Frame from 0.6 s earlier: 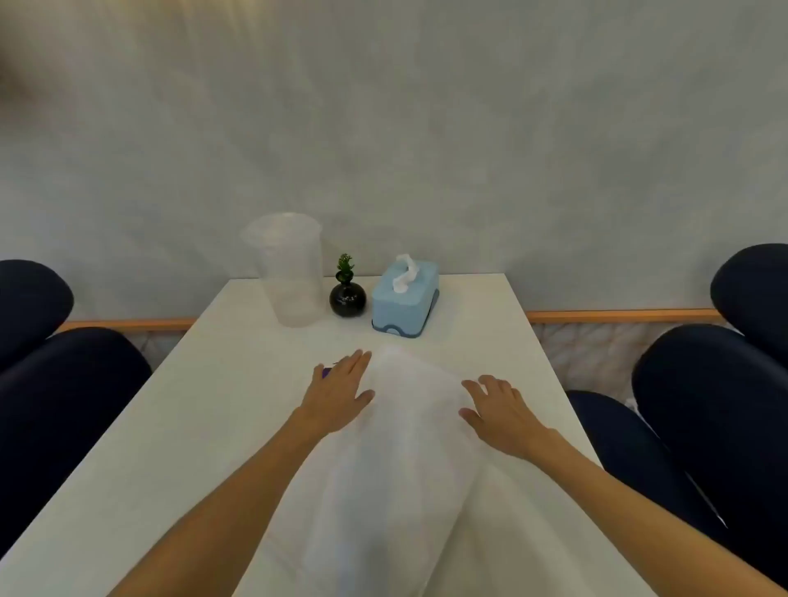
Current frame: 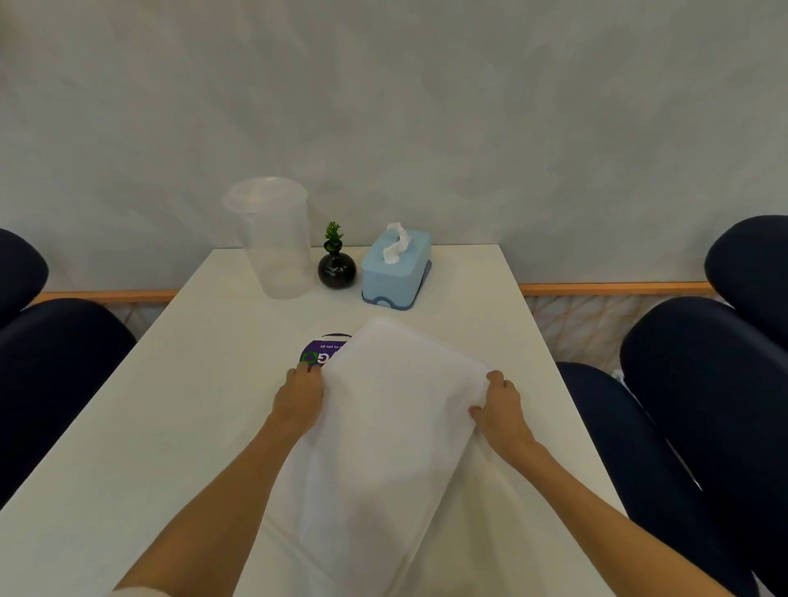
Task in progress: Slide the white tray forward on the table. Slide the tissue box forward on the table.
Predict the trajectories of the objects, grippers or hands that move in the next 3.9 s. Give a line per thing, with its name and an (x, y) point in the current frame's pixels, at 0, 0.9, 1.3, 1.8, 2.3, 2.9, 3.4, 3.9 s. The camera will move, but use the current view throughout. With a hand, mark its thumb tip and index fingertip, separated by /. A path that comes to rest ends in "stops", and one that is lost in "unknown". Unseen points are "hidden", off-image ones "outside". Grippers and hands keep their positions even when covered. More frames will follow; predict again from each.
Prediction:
white plastic tray: (382, 449) (431, 438) (444, 431) (451, 435) stops
light blue tissue box: (396, 268) (396, 268) (396, 268) (396, 268) (396, 268) (397, 266) (422, 263) (432, 249)
left hand: (313, 385)/(315, 371) (350, 407)/(347, 406) (363, 401)/(362, 402) (369, 381)/(363, 375) (386, 281)/(366, 282) (389, 281)/(377, 291) (399, 255)/(389, 266) (404, 240)/(403, 251)
right hand: (475, 407)/(489, 377) (517, 375)/(516, 374) (525, 366)/(520, 364) (510, 332)/(506, 326) (451, 268)/(451, 261) (419, 236)/(426, 233) (447, 254)/(460, 244) (452, 242)/(470, 233)

